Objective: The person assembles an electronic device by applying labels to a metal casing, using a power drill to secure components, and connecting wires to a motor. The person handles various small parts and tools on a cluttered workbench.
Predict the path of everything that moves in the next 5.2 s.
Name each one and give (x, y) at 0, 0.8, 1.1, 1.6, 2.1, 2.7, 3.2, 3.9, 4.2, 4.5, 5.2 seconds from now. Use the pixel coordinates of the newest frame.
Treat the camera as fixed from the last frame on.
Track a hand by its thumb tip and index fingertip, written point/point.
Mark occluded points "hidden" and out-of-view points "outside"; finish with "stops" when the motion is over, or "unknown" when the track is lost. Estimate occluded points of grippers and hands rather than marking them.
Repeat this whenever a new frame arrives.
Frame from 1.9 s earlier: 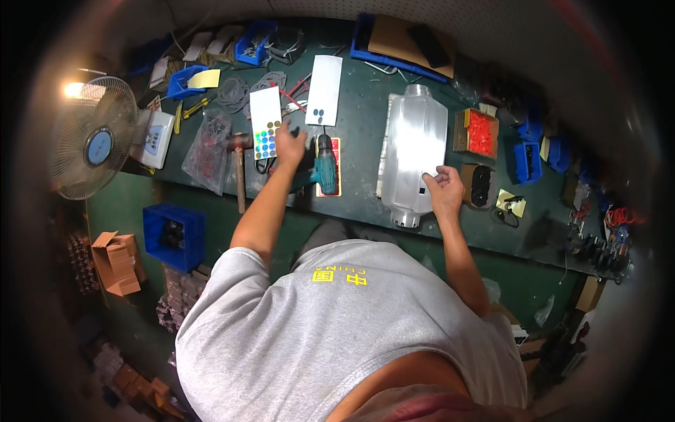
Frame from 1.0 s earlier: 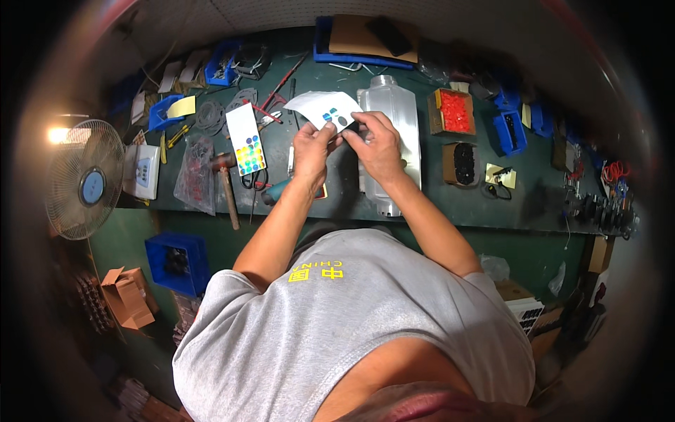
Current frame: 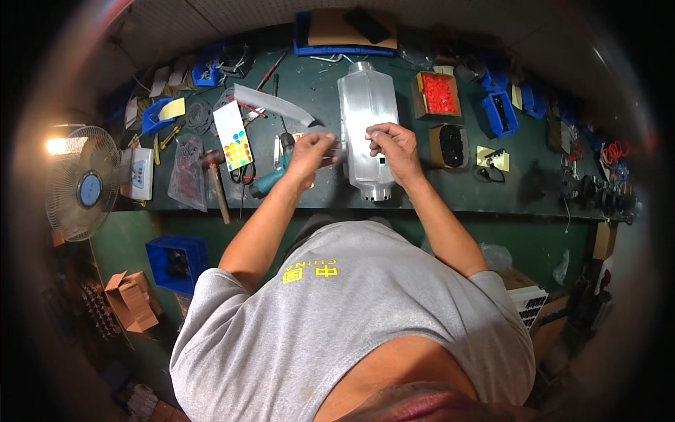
white sheet with a few round stickers: (274, 104) (281, 119) stops
round holographic sticker: (370, 137) (368, 147) (381, 147) (381, 147) (381, 147) (381, 147) (384, 148) hidden hidden hidden hidden
left hand: (331, 135)/(335, 140) (365, 148)/(364, 152) (361, 154)/(361, 158) (348, 203)/(347, 205) (354, 205)/(353, 206) (365, 199)/(361, 203) (374, 196)/(380, 195) (379, 195)/(371, 191) (375, 194)/(372, 193) (368, 197)/(362, 192) (266, 151)/(268, 126)
right hand: (374, 133)/(368, 132) (374, 146)/(377, 129) (385, 135)/(390, 118) (386, 126)/(391, 110) (384, 123)/(388, 109) (382, 126)/(388, 109) (368, 73)/(369, 56) (376, 48)/(373, 54) (390, 52)/(388, 54) (427, 137)/(422, 141) (429, 229)/(428, 235)

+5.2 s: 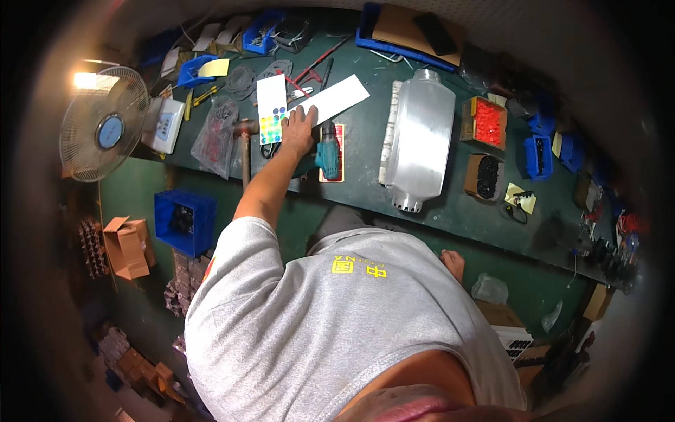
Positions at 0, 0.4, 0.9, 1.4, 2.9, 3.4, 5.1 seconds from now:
white sheet with a few round stickers: (331, 101) (310, 77) (310, 83) stops
teal power drill: (326, 156) (326, 156) (327, 153) (291, 145) hidden (287, 146) (287, 146)
yellow backing sheet: (520, 197) (520, 197) (520, 197) (520, 197) (523, 201) (526, 227) hidden
black wire with connector: (517, 208) (517, 208) (517, 208) (517, 208) (544, 215) stops
left hand: (305, 131)/(312, 107) (300, 102)/(289, 99) (315, 171)/(308, 157) (276, 160)/(271, 143) (502, 197)/(508, 181) (506, 206)/(511, 205) (309, 189)/(310, 185)
right hand: (444, 250)/(441, 255) (426, 242)/(425, 249) (342, 179)/(349, 170) (328, 170)/(347, 147) (540, 223)/(546, 221) (518, 221)/(522, 213) (337, 180)/(339, 193)

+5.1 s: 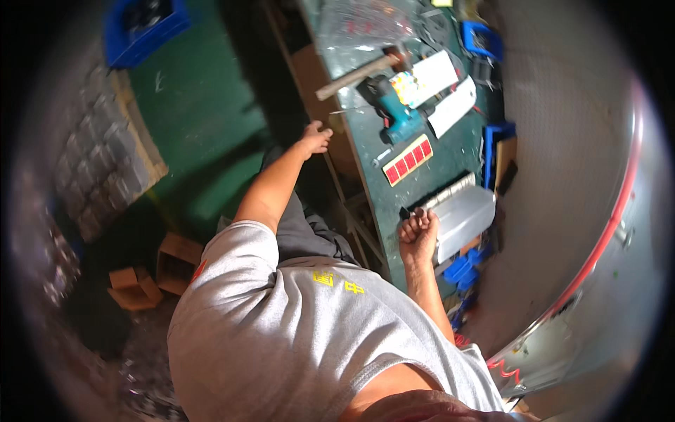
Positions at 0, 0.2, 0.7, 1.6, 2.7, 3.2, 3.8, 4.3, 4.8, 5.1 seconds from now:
sheet of red labels: (407, 160) (407, 160) (407, 158) (397, 151) (409, 173) (398, 174) (405, 162) (404, 147) stops
red rectangular label: (425, 148) (425, 148) (429, 152) (429, 149) (462, 184) (450, 195) (488, 233) (487, 234) (479, 234) (475, 227)
left hand: (328, 138)/(326, 132) (327, 147)/(323, 145) (383, 170)/(381, 158) (387, 161)/(380, 161) (446, 183)/(449, 177) (447, 192)/(449, 188) (462, 200)/(460, 198) (494, 229)/(485, 231) (483, 236)/(475, 234) (477, 224)/(471, 223)
right hand: (432, 209)/(419, 215) (418, 222)/(410, 225) (388, 176)/(392, 172) (394, 169)/(390, 172) (458, 186)/(466, 182) (458, 189)/(454, 182) (488, 237)/(488, 233) (485, 251)/(486, 249) (481, 244)/(480, 239) (478, 238)/(477, 235)

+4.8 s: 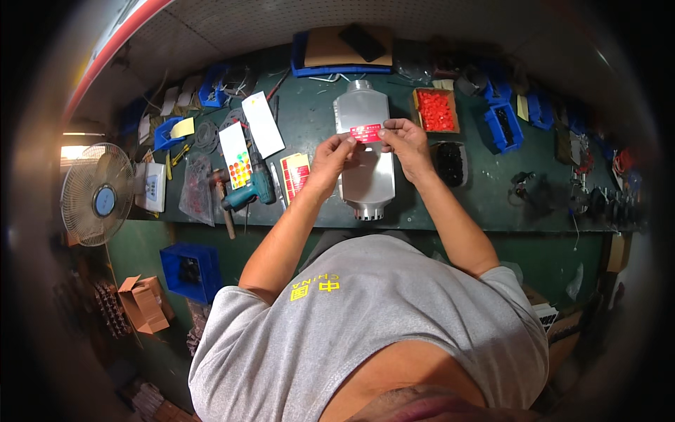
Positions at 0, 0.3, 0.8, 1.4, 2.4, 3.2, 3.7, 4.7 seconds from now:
red rectangular label: (366, 133) (365, 129) (364, 104) stops
left hand: (352, 137)/(357, 144) (352, 134)/(352, 140) (354, 108)/(347, 114) (355, 107)/(348, 113) (356, 108)/(347, 113) (354, 104)/(329, 90) (311, 196)/(311, 196) (312, 228)/(301, 221)
right hand: (381, 132)/(385, 126) (381, 129)/(385, 124) (377, 106)/(384, 102) (378, 105)/(384, 102) (377, 104)/(385, 101) (384, 105)/(402, 91) (412, 176)/(414, 171) (385, 229)/(390, 220)

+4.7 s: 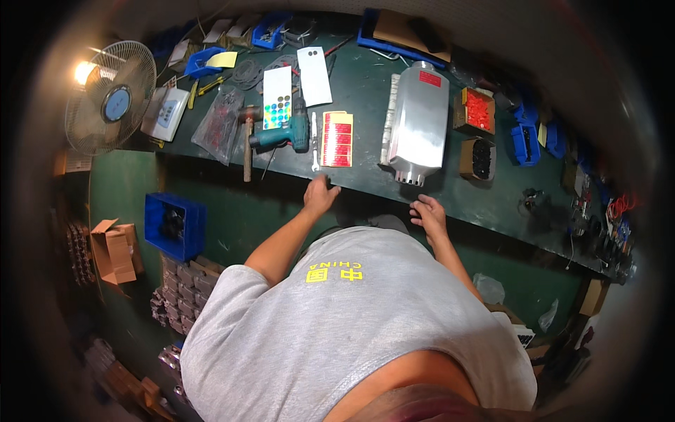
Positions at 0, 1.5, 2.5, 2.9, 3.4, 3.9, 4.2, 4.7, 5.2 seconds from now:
sheet of red labels: (341, 139) (400, 67) (408, 66) (406, 68) (362, 117) (365, 100) stops
red rectangular label: (430, 78) (430, 78) (430, 78) (423, 80) (441, 71) (440, 88) (432, 81) stops
left hand: (339, 188)/(327, 180) (396, 69)/(391, 72) (405, 71)/(403, 73) (403, 73)/(400, 75) (364, 102)/(355, 94) (426, 89)/(421, 89) (417, 82)/(415, 85) (418, 83)/(415, 86) (418, 81)/(411, 77)
right hand: (416, 202)/(419, 196) (448, 117)/(446, 115) (427, 80)/(423, 71) (426, 78)/(420, 76) (445, 77)/(442, 73) (439, 82)/(435, 77) (444, 87)/(439, 91) (437, 89)/(437, 89) (434, 88)/(438, 87)

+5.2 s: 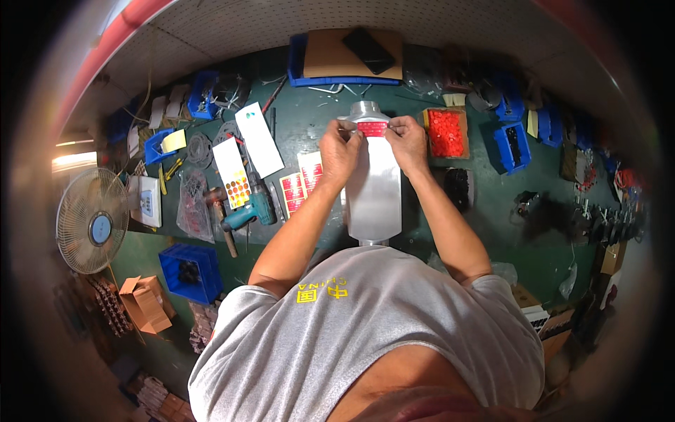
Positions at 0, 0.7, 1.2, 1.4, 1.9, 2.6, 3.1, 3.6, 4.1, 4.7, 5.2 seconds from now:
left hand: (360, 132)/(352, 129) (359, 134)/(343, 121) (354, 133)/(349, 136) (351, 133)/(349, 142) (359, 133)/(352, 139) (360, 133)/(352, 137) (361, 132)/(353, 137) (361, 133)/(351, 136) (371, 155)/(366, 127) (347, 163)/(341, 148) (359, 239)/(353, 247)
right hand: (384, 130)/(389, 124) (383, 131)/(394, 123) (380, 131)/(390, 122) (381, 130)/(388, 121) (383, 132)/(391, 123) (384, 131)/(391, 123) (384, 131)/(392, 123) (382, 131)/(392, 121) (386, 146)/(379, 132) (397, 138)/(389, 123) (375, 86)/(374, 80)

